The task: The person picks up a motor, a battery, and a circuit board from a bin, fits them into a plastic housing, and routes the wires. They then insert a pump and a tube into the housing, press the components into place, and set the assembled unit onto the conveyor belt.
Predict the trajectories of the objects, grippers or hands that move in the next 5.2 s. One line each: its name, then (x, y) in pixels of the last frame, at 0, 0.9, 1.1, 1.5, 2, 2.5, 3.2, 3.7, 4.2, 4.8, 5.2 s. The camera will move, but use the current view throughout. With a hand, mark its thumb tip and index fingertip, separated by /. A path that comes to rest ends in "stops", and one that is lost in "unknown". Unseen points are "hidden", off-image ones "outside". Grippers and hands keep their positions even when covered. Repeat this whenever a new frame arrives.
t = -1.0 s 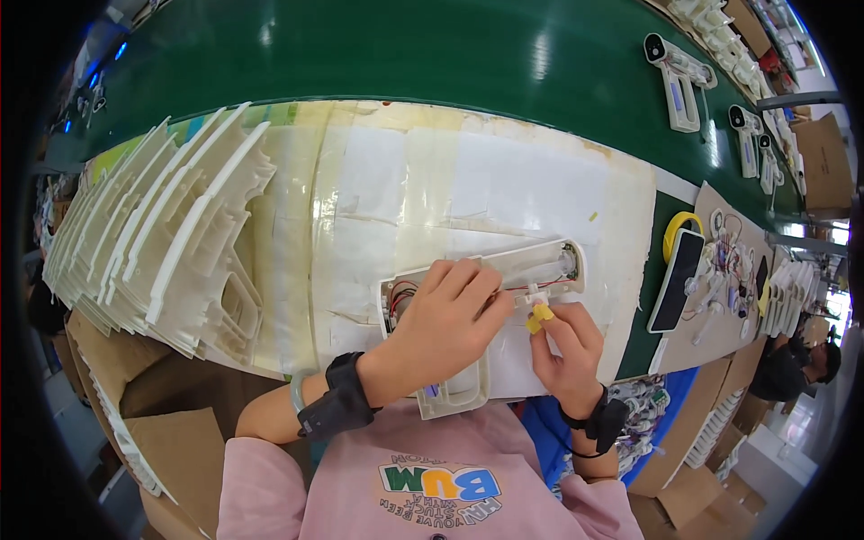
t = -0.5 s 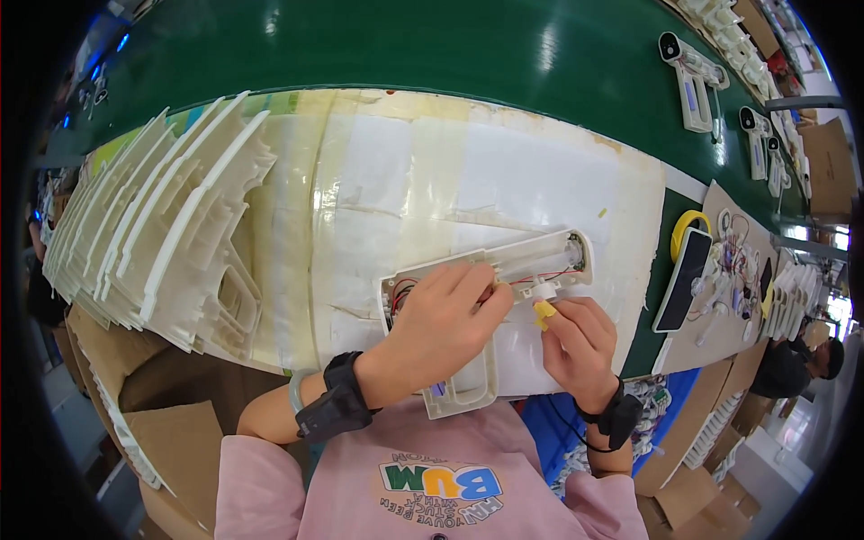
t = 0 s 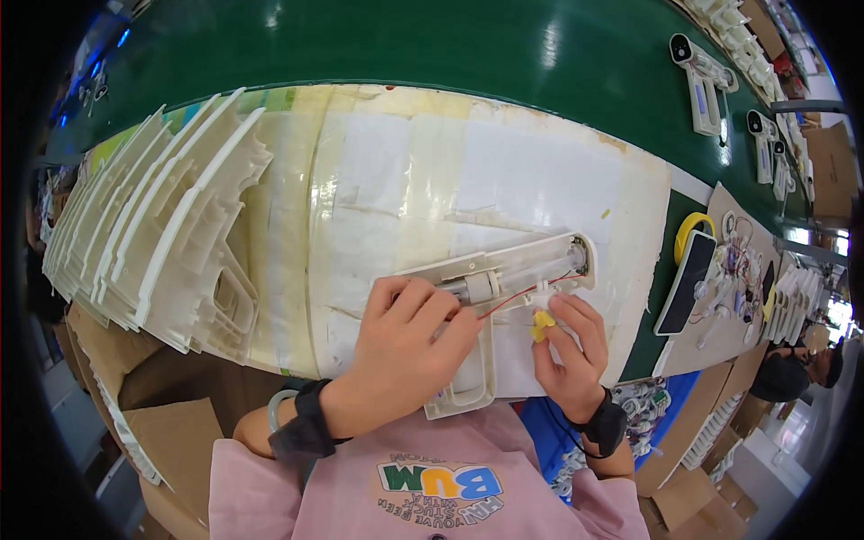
white toy gun housing with motor and wiring: (475, 292) (456, 299) (455, 298) (454, 299) (466, 298) (474, 295) (477, 300) (475, 280) (459, 282) (467, 278) (538, 150)
left hand: (463, 331)/(469, 320) (418, 312)/(413, 300) (419, 303)/(412, 293) (414, 289)/(409, 274) (416, 289)/(413, 280) (408, 301)/(406, 292) (401, 319)/(382, 291) (397, 303)/(394, 282) (414, 271)/(415, 265) (425, 268)/(421, 260) (366, 287)/(352, 267)
right hand: (545, 335)/(545, 325) (479, 360)/(501, 354) (476, 357)/(499, 354) (478, 360)/(502, 353) (490, 360)/(512, 355) (585, 265)/(586, 247) (465, 363)/(487, 343) (461, 345)/(480, 333) (458, 343)/(475, 336) (459, 337)/(476, 331) (544, 216)/(562, 226)

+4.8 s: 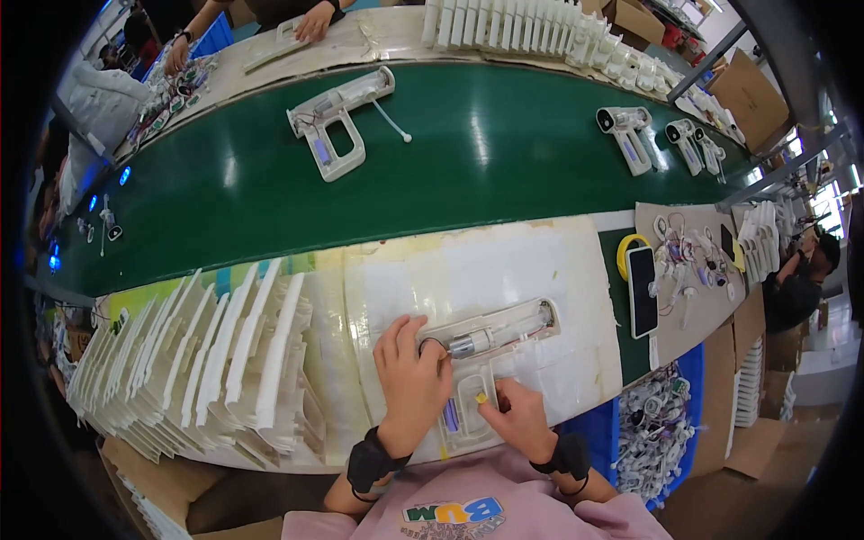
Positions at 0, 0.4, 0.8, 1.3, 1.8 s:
white toy gun housing with motor and wiring: (475, 354) (493, 255) (512, 130) (524, 114) (524, 114)
empty white plastic housing shell: (286, 364) (286, 364) (286, 364) (283, 330) (422, 326)
wired motor and battery assembly: hidden hidden hidden (691, 232) (661, 250)
left hand: (444, 360)/(440, 354) (407, 384)/(395, 372) (366, 469)/(362, 471) (299, 417)/(283, 413) (385, 312)/(381, 309)
right hand: (484, 402)/(496, 394) (514, 296)/(529, 298) (515, 156)/(527, 158) (616, 203)/(625, 190) (668, 255)/(672, 236)

